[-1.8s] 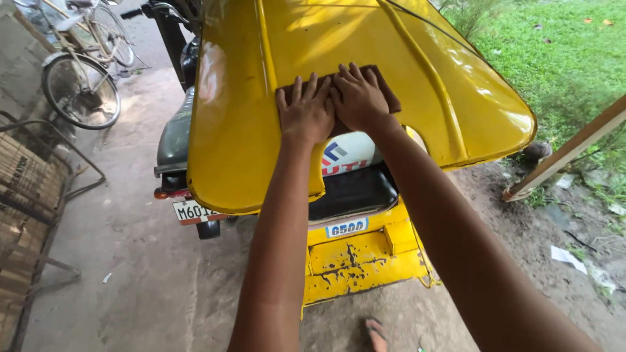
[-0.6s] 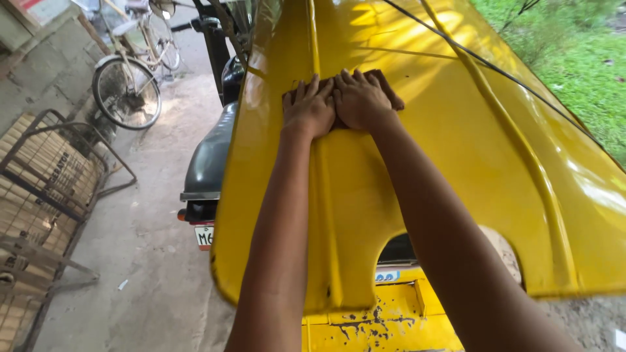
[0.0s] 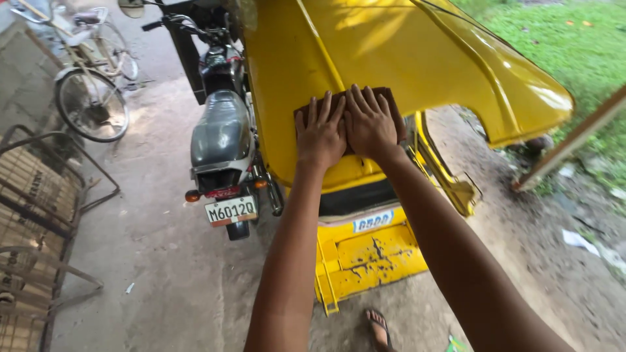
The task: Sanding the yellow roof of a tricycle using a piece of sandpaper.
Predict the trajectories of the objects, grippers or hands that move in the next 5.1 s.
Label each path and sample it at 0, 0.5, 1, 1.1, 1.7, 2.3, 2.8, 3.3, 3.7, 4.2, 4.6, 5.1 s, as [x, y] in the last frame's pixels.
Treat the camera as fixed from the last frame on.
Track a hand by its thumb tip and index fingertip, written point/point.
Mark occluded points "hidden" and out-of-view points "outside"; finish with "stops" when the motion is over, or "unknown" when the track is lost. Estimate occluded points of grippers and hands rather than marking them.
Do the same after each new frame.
dark brown sandpaper sheet: [349, 122] [361, 126] [333, 74] [325, 62] [321, 44] [368, 127] [374, 110] [384, 62] [389, 62] [355, 91] [350, 84] [340, 10]
left hand: [344, 124]/[343, 98] [356, 126]/[357, 101] [323, 73]/[322, 56] [315, 60]/[313, 45] [311, 41]/[310, 27] [362, 128]/[366, 105] [368, 108]/[371, 86] [375, 56]/[382, 42] [382, 53]/[392, 43] [350, 88]/[366, 74] [345, 82]/[359, 68] [333, 5]/outside
right hand: [346, 116]/[347, 92] [358, 119]/[364, 91] [326, 69]/[328, 54] [317, 58]/[318, 44] [314, 39]/[315, 28] [366, 121]/[372, 95] [373, 99]/[379, 78] [382, 50]/[392, 38] [389, 52]/[401, 43] [355, 83]/[376, 73] [349, 76]/[369, 64] [335, 2]/outside

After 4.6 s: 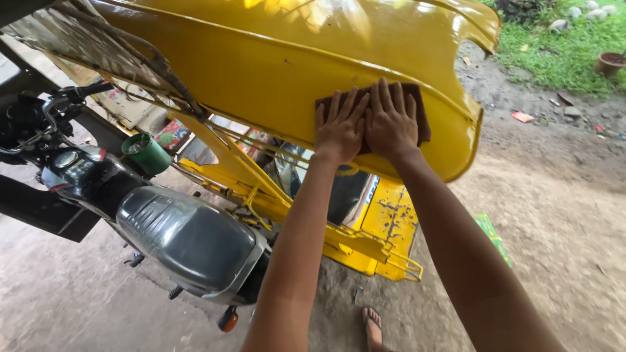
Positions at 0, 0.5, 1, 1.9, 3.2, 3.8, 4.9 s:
dark brown sandpaper sheet: [372, 118] [266, 46] [206, 43] [289, 51] [130, 65] [284, 65] [297, 62]
left hand: [364, 120]/[367, 94] [257, 46]/[251, 29] [198, 45]/[189, 32] [282, 59]/[273, 39] [123, 67]/[111, 56] [280, 73]/[267, 55] [292, 74]/[277, 53]
right hand: [369, 110]/[378, 84] [259, 42]/[255, 30] [197, 41]/[192, 27] [280, 48]/[278, 31] [130, 74]/[120, 61] [275, 59]/[268, 47] [289, 59]/[281, 40]

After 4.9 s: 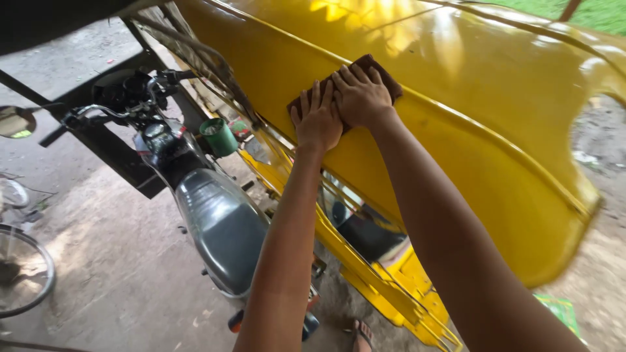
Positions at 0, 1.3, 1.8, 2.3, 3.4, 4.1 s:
dark brown sandpaper sheet: [344, 96] [365, 74] [378, 117] [483, 34] [368, 93] [382, 78]
left hand: [335, 105]/[329, 82] [356, 73]/[368, 56] [368, 110]/[386, 97] [473, 29]/[498, 10] [357, 89]/[378, 77] [371, 72]/[391, 60]
right hand: [335, 92]/[336, 71] [362, 75]/[379, 57] [379, 114]/[400, 99] [483, 33]/[514, 11] [368, 94]/[395, 81] [384, 76]/[408, 65]

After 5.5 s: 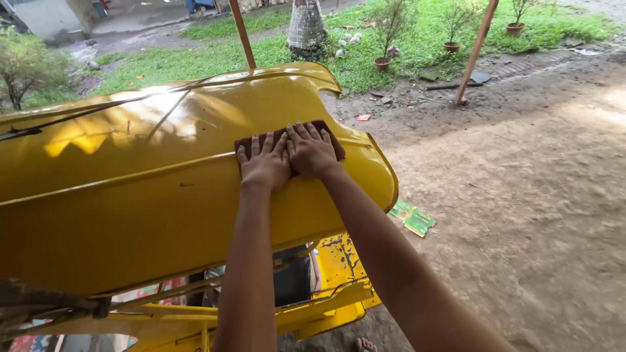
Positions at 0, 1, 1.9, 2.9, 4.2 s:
dark brown sandpaper sheet: [289, 150] [286, 107] [297, 145] [255, 116] [282, 113]
left hand: [285, 152]/[283, 132] [284, 105]/[281, 94] [295, 142]/[292, 130] [252, 113]/[248, 103] [281, 113]/[272, 103]
right hand: [288, 146]/[290, 125] [286, 107]/[284, 94] [297, 142]/[296, 127] [254, 113]/[251, 102] [281, 111]/[272, 99]

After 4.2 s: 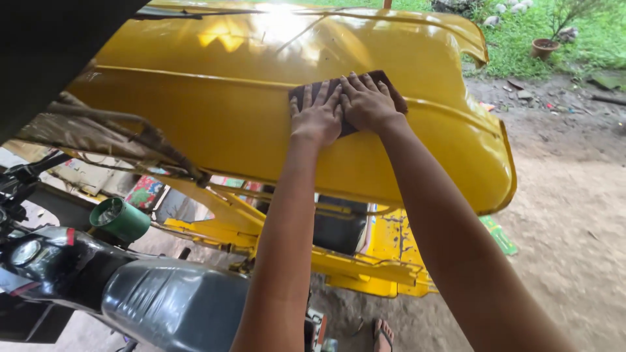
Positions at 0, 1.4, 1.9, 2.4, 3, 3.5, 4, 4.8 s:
dark brown sandpaper sheet: [346, 104] [298, 57] [309, 81] [301, 65] [298, 38] [300, 83] [284, 148] [272, 166]
left hand: [339, 107]/[338, 85] [292, 56]/[289, 42] [302, 82]/[300, 63] [293, 67]/[292, 50] [290, 37]/[290, 25] [290, 84]/[289, 67] [277, 154]/[280, 128] [266, 165]/[270, 147]
right hand: [344, 101]/[344, 78] [294, 53]/[293, 40] [306, 80]/[305, 59] [295, 66]/[297, 48] [289, 40]/[295, 25] [292, 79]/[301, 64] [281, 147]/[295, 124] [275, 163]/[281, 144]

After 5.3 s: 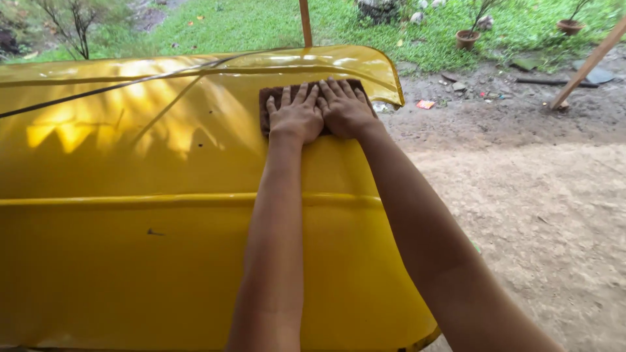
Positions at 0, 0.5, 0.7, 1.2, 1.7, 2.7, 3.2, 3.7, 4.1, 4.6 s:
dark brown sandpaper sheet: [316, 110] [316, 81] [343, 68] [377, 79] [383, 72] outside outside outside outside outside
left hand: [318, 108]/[315, 85] [317, 81]/[318, 59] [342, 66]/[346, 44] [373, 84]/[386, 52] [384, 72]/[396, 43] outside outside outside outside outside
right hand: [321, 107]/[322, 83] [326, 84]/[324, 62] [351, 70]/[349, 47] [384, 73]/[400, 45] [387, 73]/[404, 44] outside outside outside outside outside

